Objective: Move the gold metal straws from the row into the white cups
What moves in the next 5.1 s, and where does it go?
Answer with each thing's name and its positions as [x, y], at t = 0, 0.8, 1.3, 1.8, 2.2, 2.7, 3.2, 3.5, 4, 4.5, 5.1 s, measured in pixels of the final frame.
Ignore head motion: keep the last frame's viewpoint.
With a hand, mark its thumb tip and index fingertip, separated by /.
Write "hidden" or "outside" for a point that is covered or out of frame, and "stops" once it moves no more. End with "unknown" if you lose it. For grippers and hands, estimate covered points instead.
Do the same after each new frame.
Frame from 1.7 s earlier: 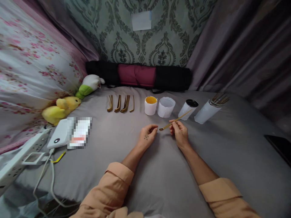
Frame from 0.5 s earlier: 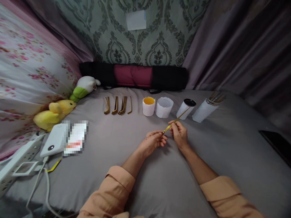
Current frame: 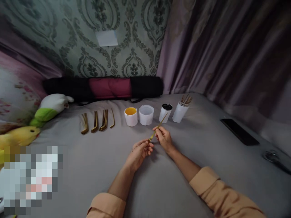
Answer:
gold metal straw: [159, 127] [159, 132] [162, 132] [163, 134] [163, 134] [184, 123] [208, 105] [212, 98] [204, 94] [193, 100] [188, 104]
right hand: [157, 130]/[153, 131] [170, 123]/[165, 124] [177, 121]/[172, 123] [181, 122]/[176, 123] [182, 122]/[177, 124] [209, 113]/[202, 115] [245, 90]/[234, 93] [250, 81]/[240, 85] [232, 75]/[223, 79] [206, 87]/[201, 89] [197, 95]/[193, 97]

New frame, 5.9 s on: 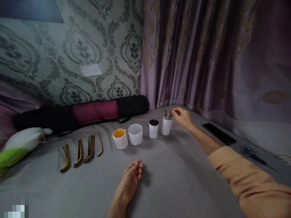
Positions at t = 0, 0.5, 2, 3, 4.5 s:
left hand: [139, 163]/[140, 160] [139, 163]/[140, 160] [138, 163]/[140, 160] [135, 161]/[137, 160] [116, 158]/[117, 158]
right hand: [174, 112]/[172, 111] [176, 110]/[175, 111] [153, 138]/[152, 140] [139, 144]/[137, 148] [136, 147]/[136, 150]

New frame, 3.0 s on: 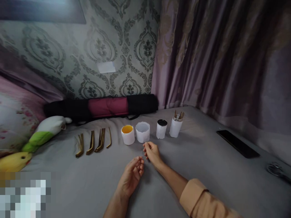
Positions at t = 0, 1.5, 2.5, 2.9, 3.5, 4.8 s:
left hand: [140, 158]/[142, 158] [123, 152]/[123, 152] [108, 145]/[108, 143] [109, 145]/[110, 144] [108, 144]/[110, 144] [112, 141]/[113, 141]

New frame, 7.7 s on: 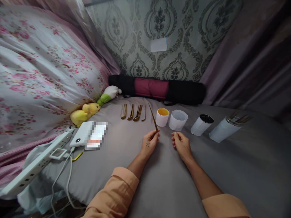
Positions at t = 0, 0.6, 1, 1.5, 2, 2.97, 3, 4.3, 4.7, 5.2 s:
gold metal straw: [154, 120] [167, 121] [173, 123] [178, 127] [177, 130] [180, 130] [180, 130] [181, 130] [181, 131] [180, 133]
left hand: [159, 134]/[160, 131] [164, 139]/[169, 136] [164, 141]/[169, 136] [163, 144]/[170, 139] [163, 143]/[170, 140] [163, 140]/[167, 138] [163, 140]/[167, 138] [168, 139]/[170, 141] stops

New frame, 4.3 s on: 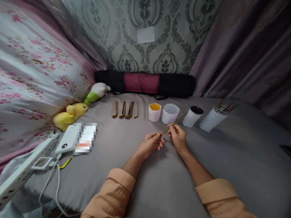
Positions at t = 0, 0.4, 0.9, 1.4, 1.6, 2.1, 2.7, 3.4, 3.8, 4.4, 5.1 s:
gold metal straw: [174, 124] [173, 125] [172, 126] [175, 127] [176, 127] [174, 129] [174, 131] [178, 135] [179, 136] [195, 137] [239, 129]
right hand: [171, 127]/[168, 127] [170, 127]/[168, 127] [171, 127]/[168, 127] [180, 124]/[175, 124] [185, 123]/[180, 123] [190, 122]/[184, 121] [192, 123]/[187, 123] [199, 129]/[194, 129] [202, 130]/[195, 130] [225, 132]/[217, 132] outside/[290, 123]

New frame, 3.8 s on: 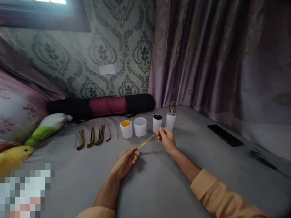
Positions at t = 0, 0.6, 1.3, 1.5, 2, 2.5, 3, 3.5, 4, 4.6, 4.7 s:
gold metal straw: [148, 140] [158, 136] [177, 120] [182, 115] [187, 104] [181, 100] [175, 104] [173, 108] stops
right hand: [160, 128]/[158, 130] [172, 124]/[169, 126] [194, 106]/[192, 109] [199, 101]/[195, 104] [203, 92]/[198, 94] [191, 85]/[187, 88] [181, 92]/[178, 94] [176, 97]/[173, 99] [174, 101]/[172, 102] stops

